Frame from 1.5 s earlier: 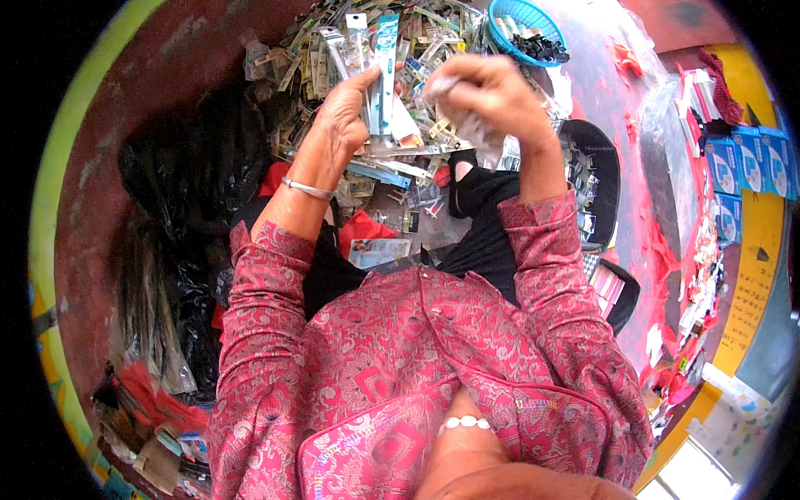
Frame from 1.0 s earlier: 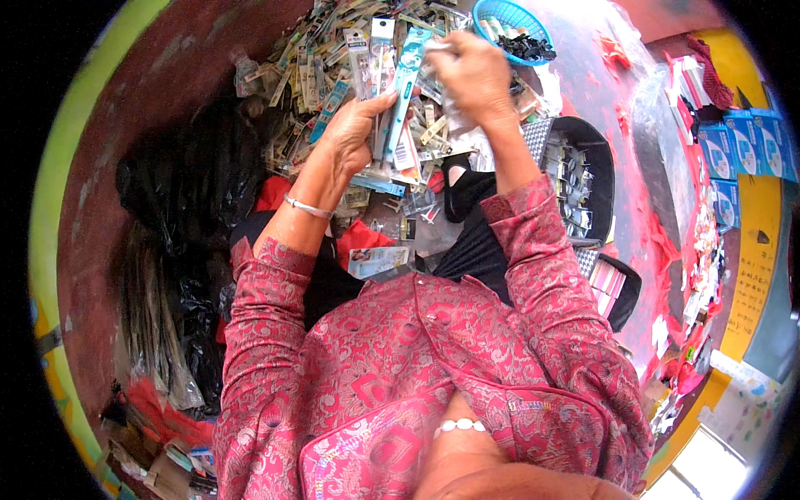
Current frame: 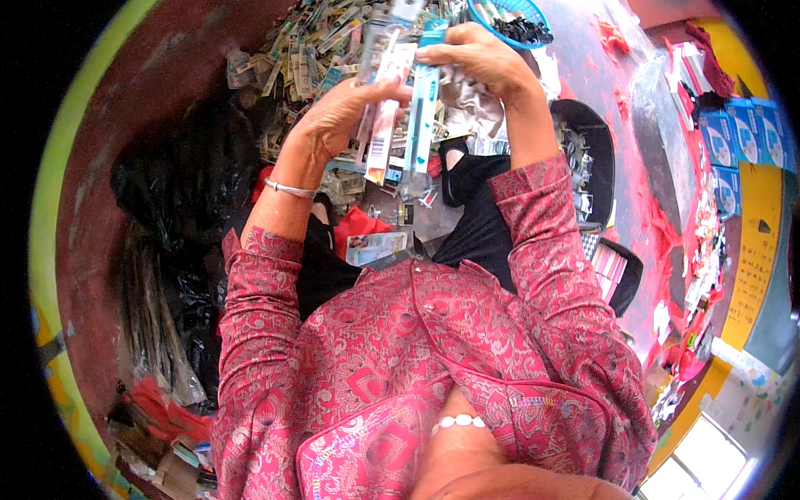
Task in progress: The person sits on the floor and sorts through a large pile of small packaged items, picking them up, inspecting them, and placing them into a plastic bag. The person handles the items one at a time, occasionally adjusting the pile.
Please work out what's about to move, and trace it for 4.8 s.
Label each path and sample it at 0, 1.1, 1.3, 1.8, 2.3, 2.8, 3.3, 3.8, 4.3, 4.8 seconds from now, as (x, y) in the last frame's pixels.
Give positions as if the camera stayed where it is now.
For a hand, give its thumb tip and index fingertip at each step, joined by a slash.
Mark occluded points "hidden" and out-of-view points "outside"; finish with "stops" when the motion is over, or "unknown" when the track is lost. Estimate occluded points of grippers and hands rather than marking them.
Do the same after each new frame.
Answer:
bundle of slim pen refill packets: (394, 100) (323, 69) (326, 67) (311, 65) (324, 60) (311, 63) (342, 58) (378, 85) (356, 78) (374, 88)
crumpled white cloth: (470, 100) (476, 127) (455, 92) (466, 101) (433, 110) (459, 88) (445, 98) (433, 108) (481, 91) (451, 106)
left hand: (400, 83)/(409, 95) (319, 48)/(325, 55) (331, 45)/(333, 49) (315, 44)/(316, 47) (330, 39)/(336, 41) (316, 47)/(329, 42) (360, 54)/(372, 57) (396, 87)/(401, 82) (373, 93)/(367, 92) (380, 95)/(370, 93)
right hand: (421, 57)/(438, 65) (433, 81)/(437, 77) (434, 38)/(428, 42) (438, 55)/(438, 64) (396, 65)/(405, 62) (386, 93)/(376, 80) (372, 81)/(395, 69) (397, 60)/(402, 65) (443, 39)/(433, 35) (404, 62)/(404, 66)

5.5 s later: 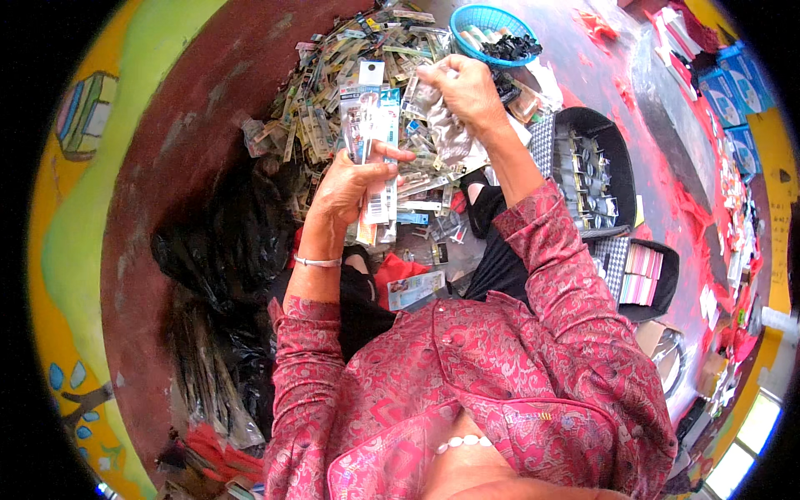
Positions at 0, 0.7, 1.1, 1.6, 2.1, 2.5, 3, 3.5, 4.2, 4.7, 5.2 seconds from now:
bundle of slim pen refill packets: (372, 150) (377, 170) (379, 160) (374, 163) (379, 163) (364, 144) (383, 151) (381, 155) (371, 160) (368, 157) (365, 154)
crumpled white cloth: (444, 125) (454, 119) (444, 136) (466, 97) (423, 165) (424, 165) (426, 164) (478, 108) (458, 120) (432, 135) (455, 117)
left hand: (396, 170)/(398, 158) (398, 168)/(402, 150) (381, 132)/(395, 130) (397, 158)/(403, 154) (377, 136)/(388, 136) (376, 137)/(388, 137) (398, 151)/(403, 137) (404, 175)/(411, 139) (357, 126)/(392, 133) (381, 136)/(390, 138) (377, 132)/(387, 132)
right hand: (412, 84)/(423, 89) (431, 67)/(432, 74) (408, 87)/(408, 89) (458, 44)/(450, 43) (374, 124)/(386, 112) (388, 203)/(390, 193) (382, 121)/(390, 116) (463, 52)/(473, 57) (438, 68)/(444, 74) (405, 84)/(425, 82) (444, 62)/(453, 69)

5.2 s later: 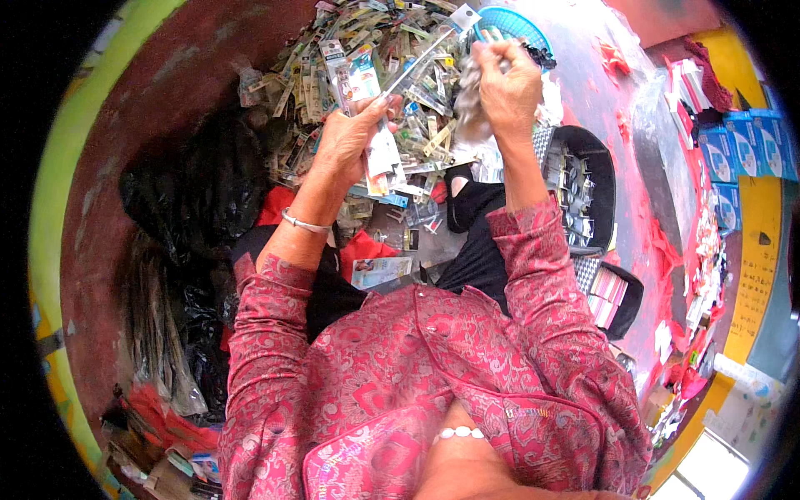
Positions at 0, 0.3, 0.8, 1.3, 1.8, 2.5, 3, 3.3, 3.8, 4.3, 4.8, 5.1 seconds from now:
bundle of slim pen refill packets: (370, 119) (380, 125) (368, 112) (352, 113) (355, 104) (370, 108) (395, 130) (389, 140) (397, 131) (394, 133) (395, 135) (385, 143)
crumpled white cloth: (471, 102) (444, 128) (439, 161) (462, 145) (457, 145) (443, 173) (434, 140) (473, 120) (494, 96) (504, 101) (479, 120) (489, 110)
left hand: (389, 99)/(397, 102) (394, 100)/(405, 105) (383, 93)/(396, 101) (347, 82)/(360, 85) (370, 104)/(379, 82) (378, 115)/(398, 87) (415, 142)/(417, 134) (387, 93)/(417, 103) (408, 125)/(428, 123) (401, 134)/(417, 131) (408, 135)/(425, 136) (360, 84)/(418, 115)
right hand: (477, 47)/(482, 57) (418, 74)/(412, 82) (385, 128)/(402, 142) (419, 96)/(429, 118) (418, 105)/(424, 117) (401, 147)/(419, 156) (395, 88)/(414, 95) (452, 68)/(434, 70) (492, 40)/(484, 48) (507, 48)/(511, 50) (461, 54)/(455, 62) (483, 49)/(475, 58)

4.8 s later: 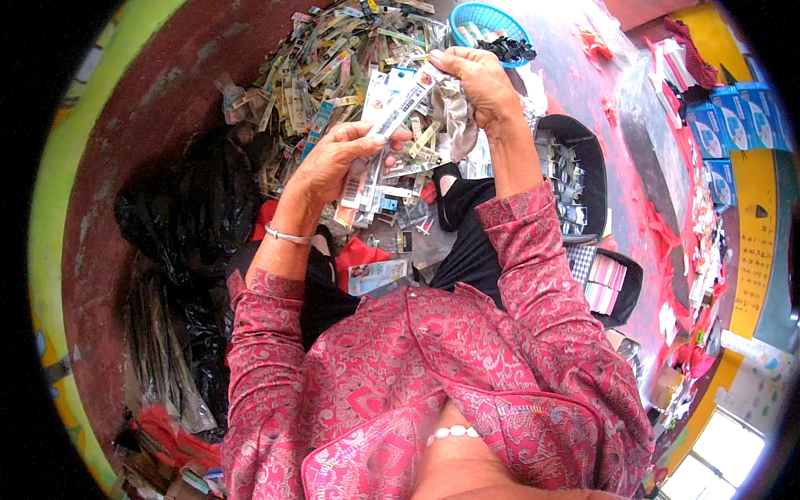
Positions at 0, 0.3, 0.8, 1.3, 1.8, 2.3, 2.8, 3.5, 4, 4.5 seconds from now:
bundle of slim pen refill packets: (374, 140) (366, 149) (363, 146) (364, 147) (369, 142) (367, 136) (349, 129) (324, 119) (304, 112) (304, 134)
crumpled white cloth: (458, 117) (466, 108) (466, 92) (481, 101) (447, 120) (424, 161) (403, 166) (375, 174) (406, 114) (537, 230)
left hand: (386, 139)/(405, 138) (336, 93)/(397, 118) (376, 122)/(391, 127) (376, 118)/(392, 123) (364, 106)/(389, 114) (374, 116)/(385, 112) (358, 109)/(366, 108) (328, 101)/(326, 86) (311, 97)/(320, 92) (309, 114)/(315, 106)
right hand: (434, 54)/(428, 63) (457, 47)/(449, 57) (467, 33)/(473, 46) (477, 48)/(472, 42) (421, 69)/(418, 69) (380, 129)/(383, 129) (350, 117)/(363, 111) (340, 124)/(358, 123) (405, 51)/(399, 65) (553, 215)/(551, 207)

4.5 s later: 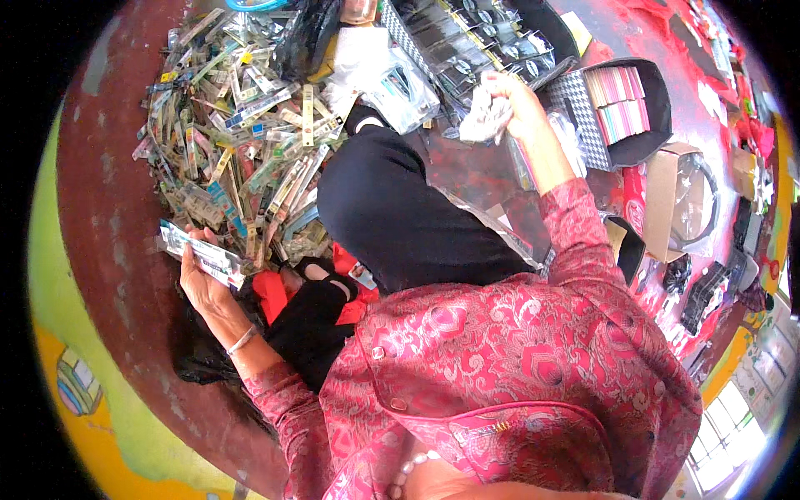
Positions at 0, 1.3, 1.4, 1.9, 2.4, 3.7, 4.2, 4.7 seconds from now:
bundle of slim pen refill packets: (202, 255) (259, 126) (267, 104) (316, 63) (448, 19) (376, 63) (362, 90) (363, 95)
crumpled white cloth: (485, 115) (362, 44) stops
clear plastic bag of packets: (402, 95) (402, 95) (402, 95) (402, 95) (396, 87) (389, 85) (383, 81) (375, 82)
left hand: (188, 245)/(189, 229) (262, 116)/(264, 111) (269, 94)/(273, 88) (317, 71)/(327, 70) (378, 88)/(376, 77) (329, 86)/(331, 73) (323, 89)/(330, 73) (314, 87)/(311, 83)
right hand: (491, 84)/(484, 75) (327, 25)/(322, 23) (304, 63)/(292, 62) (341, 91)/(337, 80) (414, 27)/(419, 29) (361, 74)/(370, 71) (386, 90)/(382, 85) (389, 98)/(383, 94)

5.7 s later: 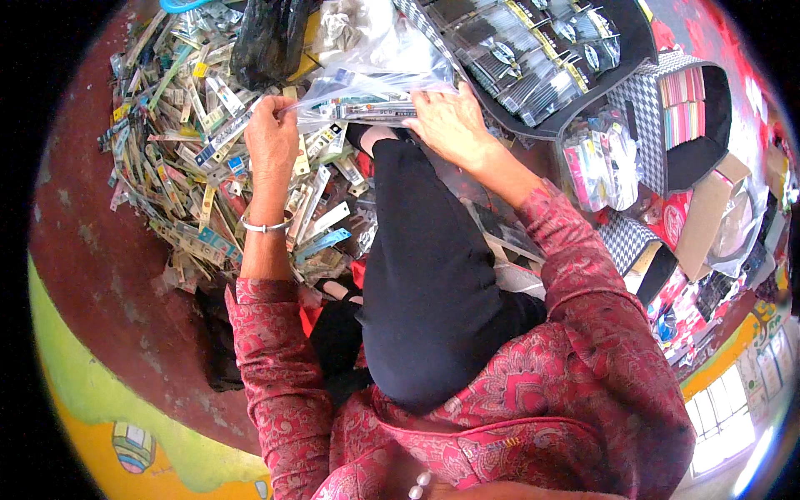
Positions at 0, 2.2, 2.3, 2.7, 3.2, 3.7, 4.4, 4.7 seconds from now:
clear plastic bag of packets: (372, 95) (268, 231) stops
slim white packet: hidden (293, 269) (293, 269) (293, 269) (293, 269) (293, 269) (354, 219) (363, 214)
left hand: (290, 110)/(288, 103) (199, 372)/(194, 358) (202, 375)/(191, 356) (201, 378)/(189, 355) (205, 374)/(193, 347) (207, 371)/(197, 348) (211, 366)/(202, 343) (215, 362)/(206, 340)
right hand: (407, 124)/(420, 96) (223, 82)/(212, 74) (224, 115)/(207, 106) (300, 218)/(299, 198) (314, 202)/(292, 199) (280, 193)/(280, 179) (341, 213)/(342, 191) (334, 209)/(338, 193)

